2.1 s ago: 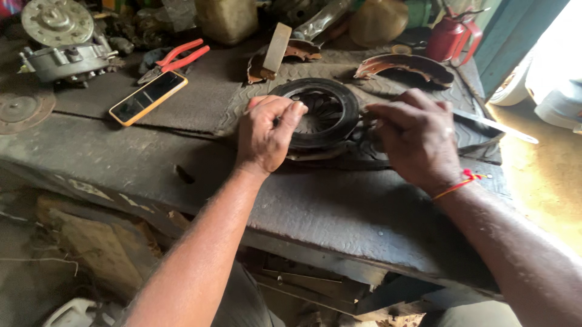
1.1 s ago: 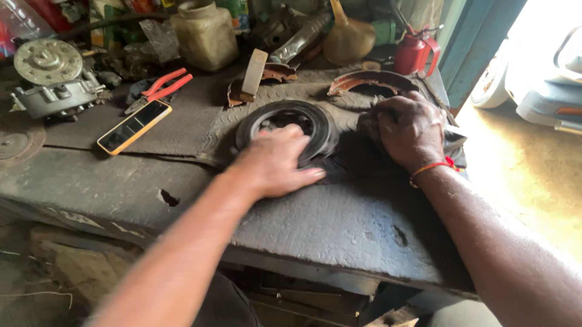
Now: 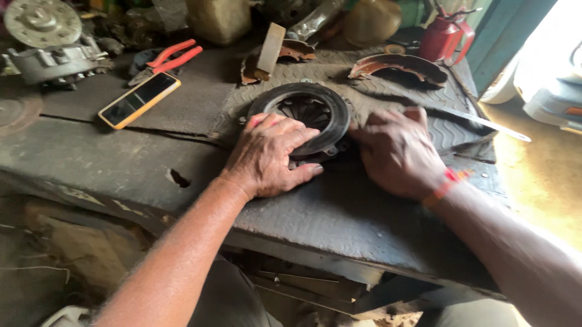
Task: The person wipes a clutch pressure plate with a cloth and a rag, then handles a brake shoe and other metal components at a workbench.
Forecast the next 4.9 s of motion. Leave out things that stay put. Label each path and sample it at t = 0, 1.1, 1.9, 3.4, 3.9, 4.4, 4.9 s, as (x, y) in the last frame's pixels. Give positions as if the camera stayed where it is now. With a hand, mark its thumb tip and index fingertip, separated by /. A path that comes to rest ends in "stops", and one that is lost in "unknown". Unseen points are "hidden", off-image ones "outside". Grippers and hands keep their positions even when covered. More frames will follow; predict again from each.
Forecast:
round metal clutch pressure plate: (298, 120) (310, 126) (308, 123) (304, 130) (310, 123) (310, 125) (305, 126)
dark greasy rag: (353, 145) (383, 126) (366, 130) (393, 124) (394, 120) (392, 130) (366, 140)
left hand: (317, 173)/(314, 132) (342, 177)/(325, 142) (335, 180)/(320, 138) (343, 177)/(322, 133) (340, 180)/(320, 142) (340, 174)/(329, 132) (335, 183)/(327, 133)
right hand: (367, 151)/(344, 134) (392, 119)/(388, 105) (376, 160)/(355, 135) (422, 113)/(415, 105) (417, 114)/(416, 103) (409, 105)/(404, 95) (367, 157)/(356, 146)

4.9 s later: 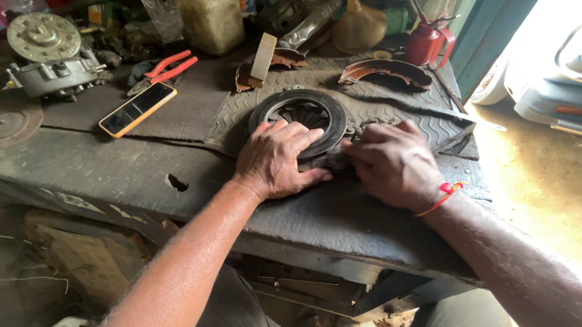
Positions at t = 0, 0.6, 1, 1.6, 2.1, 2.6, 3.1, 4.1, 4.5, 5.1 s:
dark greasy rag: (356, 138) (333, 142) (413, 111) (396, 116) (353, 116) (358, 133) (355, 149) (356, 153) (355, 138) (389, 115)
left hand: (328, 180)/(320, 132) (320, 157)/(319, 134) (294, 112)/(284, 116) (274, 111)/(265, 92) (271, 111)/(266, 97) (273, 111)/(268, 94) (273, 110)/(267, 95) (271, 111)/(268, 97) (271, 112)/(267, 98) (356, 144)/(323, 127)
right hand: (357, 154)/(347, 144) (340, 155)/(333, 147) (441, 100)/(442, 91) (416, 106)/(411, 94) (349, 98)/(347, 86) (360, 121)/(345, 106) (371, 147)/(349, 126) (369, 160)/(349, 132) (365, 141)/(349, 121) (398, 100)/(395, 87)

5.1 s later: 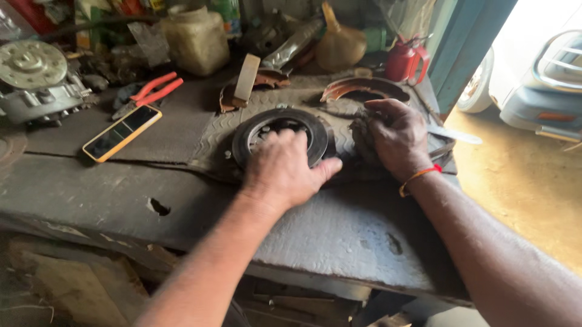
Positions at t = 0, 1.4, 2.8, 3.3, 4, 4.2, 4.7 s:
round metal clutch pressure plate: (282, 144) (275, 154) (278, 149) (285, 93) (274, 136) (277, 135) (264, 130)
dark greasy rag: (366, 134) (328, 150) (378, 128) (350, 131) (350, 135) (343, 143) (244, 154)
left hand: (333, 164)/(301, 148) (285, 193)/(284, 165) (291, 187)/(278, 146) (281, 94)/(273, 86) (209, 113)/(235, 118) (207, 107)/(243, 103) (203, 109)/(248, 105)
right hand: (372, 120)/(369, 107) (337, 150)/(327, 139) (385, 109)/(375, 101) (353, 128)/(358, 117) (352, 132)/(356, 118) (344, 143)/(342, 129) (255, 160)/(240, 149)

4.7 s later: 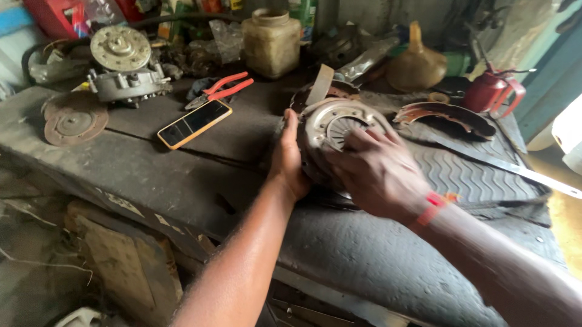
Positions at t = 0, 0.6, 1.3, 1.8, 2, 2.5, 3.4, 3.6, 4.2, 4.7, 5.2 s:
round metal clutch pressure plate: (344, 141) (352, 159) (356, 144) (358, 145) (356, 142) (359, 145) (356, 149) (356, 148) (354, 147) (349, 147) (353, 141)
dark greasy rag: (329, 163) (310, 124) (361, 87) (336, 96) (353, 87) (373, 87) (409, 157) (408, 193) (404, 186) (369, 191) (338, 190)
left hand: (288, 111)/(330, 113) (298, 115)/(327, 115) (328, 131)/(330, 114) (326, 133)/(331, 116) (326, 133)/(329, 112) (325, 135)/(331, 114) (320, 128)/(332, 129) (319, 127)/(328, 127) (317, 124)/(329, 124) (292, 110)/(328, 119) (280, 104)/(311, 108)
right hand: (339, 172)/(325, 158) (331, 116)/(316, 109) (359, 88)/(344, 82) (346, 92)/(333, 90) (359, 86)/(347, 81) (387, 89)/(371, 80) (409, 157)/(405, 149) (416, 189)/(408, 178) (419, 187)/(413, 185) (377, 186)/(364, 173) (352, 209)/(335, 186)

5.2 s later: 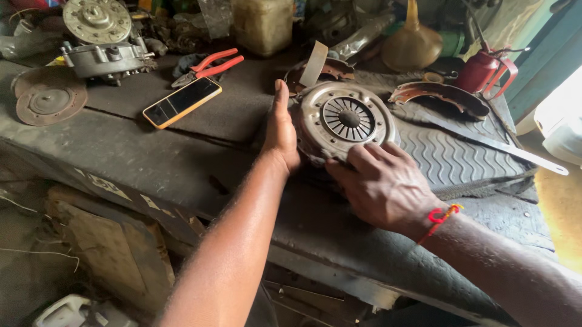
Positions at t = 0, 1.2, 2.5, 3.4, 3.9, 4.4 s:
round metal clutch pressure plate: (346, 123) (339, 126) (364, 126) (346, 130) stops
dark greasy rag: (333, 169) (323, 169) hidden (423, 162) (409, 188) (364, 174)
left hand: (274, 82)/(304, 89) (272, 87)/(311, 95) (274, 81)/(339, 100) (309, 101)/(326, 107) stops
right hand: (346, 188)/(330, 165) (338, 184)/(318, 160) (316, 150)/(310, 127) (426, 176)/(414, 156) (434, 181)/(419, 178) (373, 182)/(359, 170)

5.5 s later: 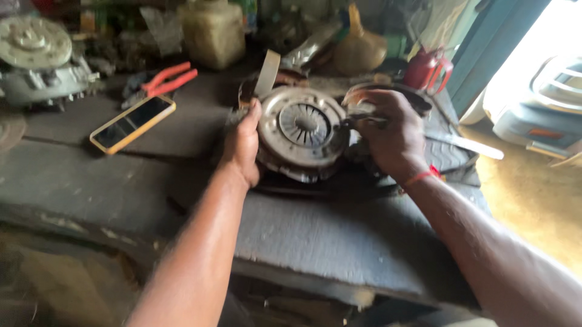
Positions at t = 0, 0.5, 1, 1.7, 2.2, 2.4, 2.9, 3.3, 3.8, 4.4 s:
round metal clutch pressure plate: (302, 132) (304, 130) (311, 123) stops
dark greasy rag: (358, 136) (337, 167) (257, 139) (271, 94) (278, 88) (313, 81) (334, 100) (329, 98) (329, 100) (332, 103)
left hand: (257, 101)/(283, 103) (247, 94)/(276, 100) (217, 93)/(286, 92) (275, 115)/(276, 91) (277, 121)/(281, 94) (273, 119)/(280, 96) (275, 119)/(280, 108) (273, 116)/(282, 112) stops
right hand: (360, 123)/(367, 98) (339, 154)/(335, 144) (268, 149)/(250, 137) (286, 91)/(269, 81) (290, 69)/(275, 70) (318, 73)/(304, 69) (341, 85)/(330, 79) (341, 90)/(331, 84) (343, 92)/(331, 86) (344, 94)/(332, 90)

